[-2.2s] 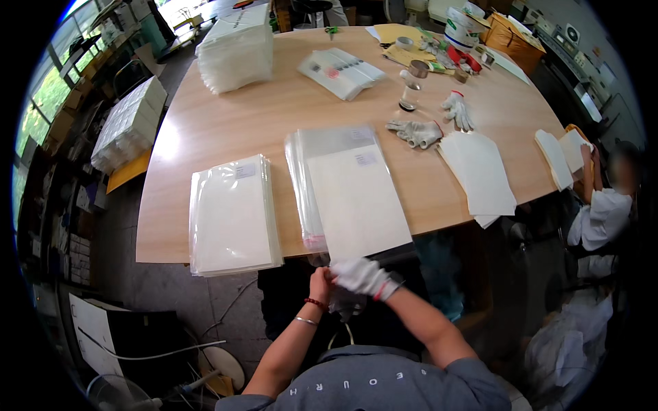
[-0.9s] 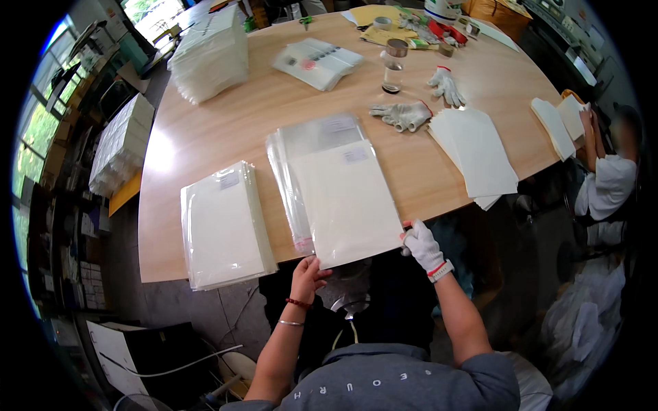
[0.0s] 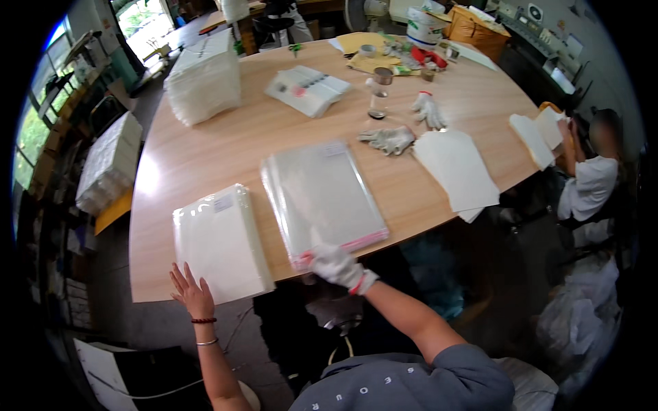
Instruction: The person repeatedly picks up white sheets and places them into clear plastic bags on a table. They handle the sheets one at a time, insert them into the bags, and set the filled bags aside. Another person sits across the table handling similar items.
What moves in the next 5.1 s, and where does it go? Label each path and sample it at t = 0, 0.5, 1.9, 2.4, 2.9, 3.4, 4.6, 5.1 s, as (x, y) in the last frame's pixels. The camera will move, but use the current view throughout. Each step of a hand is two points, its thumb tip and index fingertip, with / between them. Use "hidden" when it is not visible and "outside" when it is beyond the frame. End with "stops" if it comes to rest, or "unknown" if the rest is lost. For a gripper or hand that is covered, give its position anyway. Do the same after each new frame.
white sheet: (460, 170) (460, 167) (384, 256) (350, 229) (339, 216) (338, 218) (339, 225) (214, 246)
clear plastic bag: (326, 203) (326, 203) (320, 193) (346, 218) (339, 216) (338, 218) (339, 225) (214, 246)
left hand: (201, 282)/(184, 266) (225, 269)/(211, 253) (319, 240)/(321, 245) (367, 280)/(366, 270) (323, 289)/(332, 286) (313, 288)/(327, 289) (312, 280)/(312, 279) (194, 297)/(187, 284)
right hand: (314, 260)/(315, 256) (459, 210)/(464, 210) (427, 292)/(420, 284) (377, 272)/(373, 267) (346, 285)/(347, 283) (495, 211)/(489, 217) (389, 255)/(390, 248) (254, 275)/(254, 267)

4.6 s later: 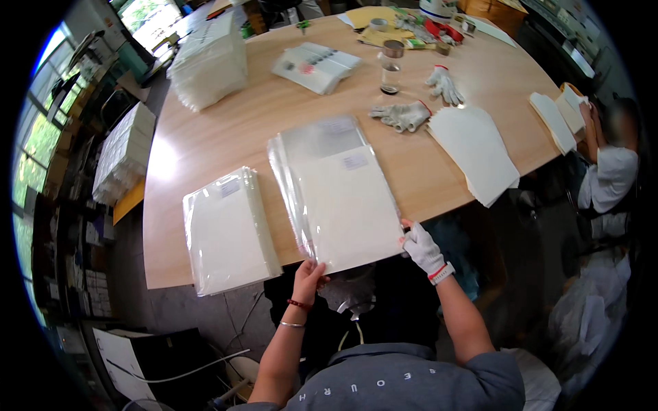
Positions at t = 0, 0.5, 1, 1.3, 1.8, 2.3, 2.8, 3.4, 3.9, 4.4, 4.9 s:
white sheet: (350, 207) (223, 230) (231, 228) (226, 232) stops
clear plastic bag: (350, 207) (223, 230) (231, 228) (226, 232) stops
white sheet: (476, 152) (476, 152) (476, 152) (476, 153) (488, 149) (396, 253) (402, 236) (366, 214) (351, 196) stops
clear plastic bag: hidden (336, 182) (336, 182) (336, 182) (337, 179) (334, 178) (331, 178) (360, 202) (350, 196) stops
left hand: (321, 264)/(321, 262) (205, 281)/(199, 269) (209, 264)/(190, 250) (286, 247)/(285, 230) (325, 221)/(324, 216) (318, 210)/(320, 204) (335, 226)/(332, 224) (383, 262)/(382, 253) (335, 270)/(345, 266) (324, 270)/(338, 270) (331, 275)/(329, 268)
right hand: (402, 239)/(403, 231) (262, 259)/(262, 251) (464, 209)/(459, 208) (501, 198)/(497, 199) (512, 177)/(510, 177) (454, 276)/(445, 270) (440, 278)/(435, 275) (394, 261)/(389, 256) (363, 267)/(365, 266) (462, 210)/(454, 218) (410, 242)/(409, 233)

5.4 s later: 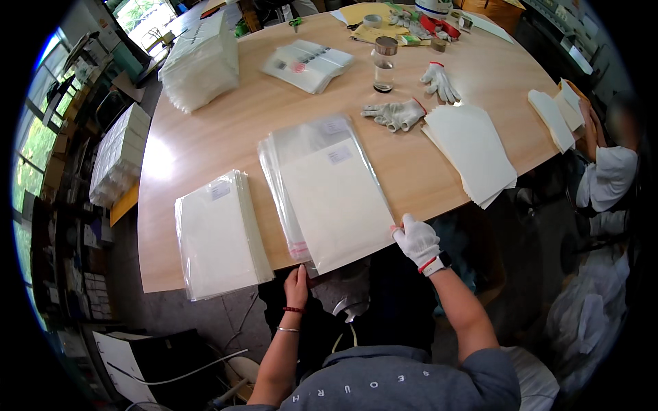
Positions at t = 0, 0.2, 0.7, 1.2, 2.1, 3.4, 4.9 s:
white sheet: (339, 203) (344, 208) (216, 233) stops
clear plastic bag: (339, 203) (344, 208) (216, 233) stops
white sheet: (473, 153) (473, 153) (473, 153) (473, 153) (489, 148) (367, 233) (343, 199)
clear plastic bag: hidden hidden (325, 184) (325, 184) (331, 181) (345, 197) (343, 199)
left hand: (305, 264)/(309, 271) (315, 263)/(318, 261) (200, 286)/(190, 273) (205, 264)/(191, 249) (312, 215)/(314, 212) (377, 255)/(379, 248) (320, 276)/(318, 265)
right hand: (394, 229)/(404, 227) (395, 240)/(395, 229) (253, 265)/(255, 259) (453, 204)/(449, 207) (513, 180)/(509, 180) (398, 277)/(393, 272) (415, 246)/(414, 231)

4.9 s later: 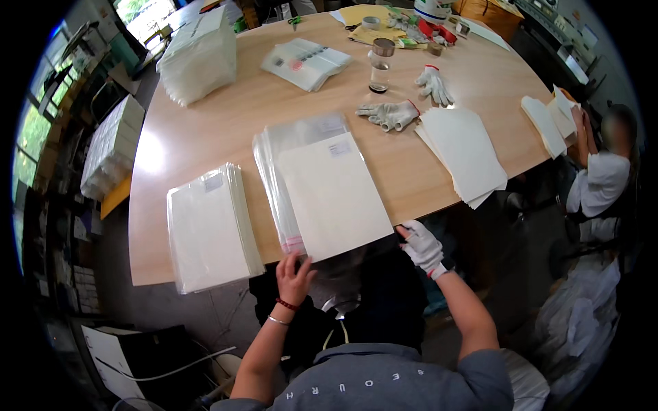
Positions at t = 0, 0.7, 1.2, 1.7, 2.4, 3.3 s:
white sheet: (335, 195) (339, 206) (206, 227) (214, 226) (207, 228) (207, 228)
clear plastic bag: (335, 195) (339, 206) (206, 227) (214, 226) (207, 228) (207, 228)
white sheet: (464, 154) (464, 154) (464, 154) (464, 154) (466, 149) (379, 241)
left hand: (310, 272)/(309, 260) (309, 261)/(311, 260) (186, 278)/(180, 266) (197, 262)/(182, 244) (290, 235)/(294, 214) (293, 209)/(292, 211)
right hand: (405, 244)/(405, 229) (391, 239)/(391, 231) (241, 256)/(244, 252) (443, 209)/(441, 212) (501, 172)/(496, 178) (431, 274)/(426, 267)

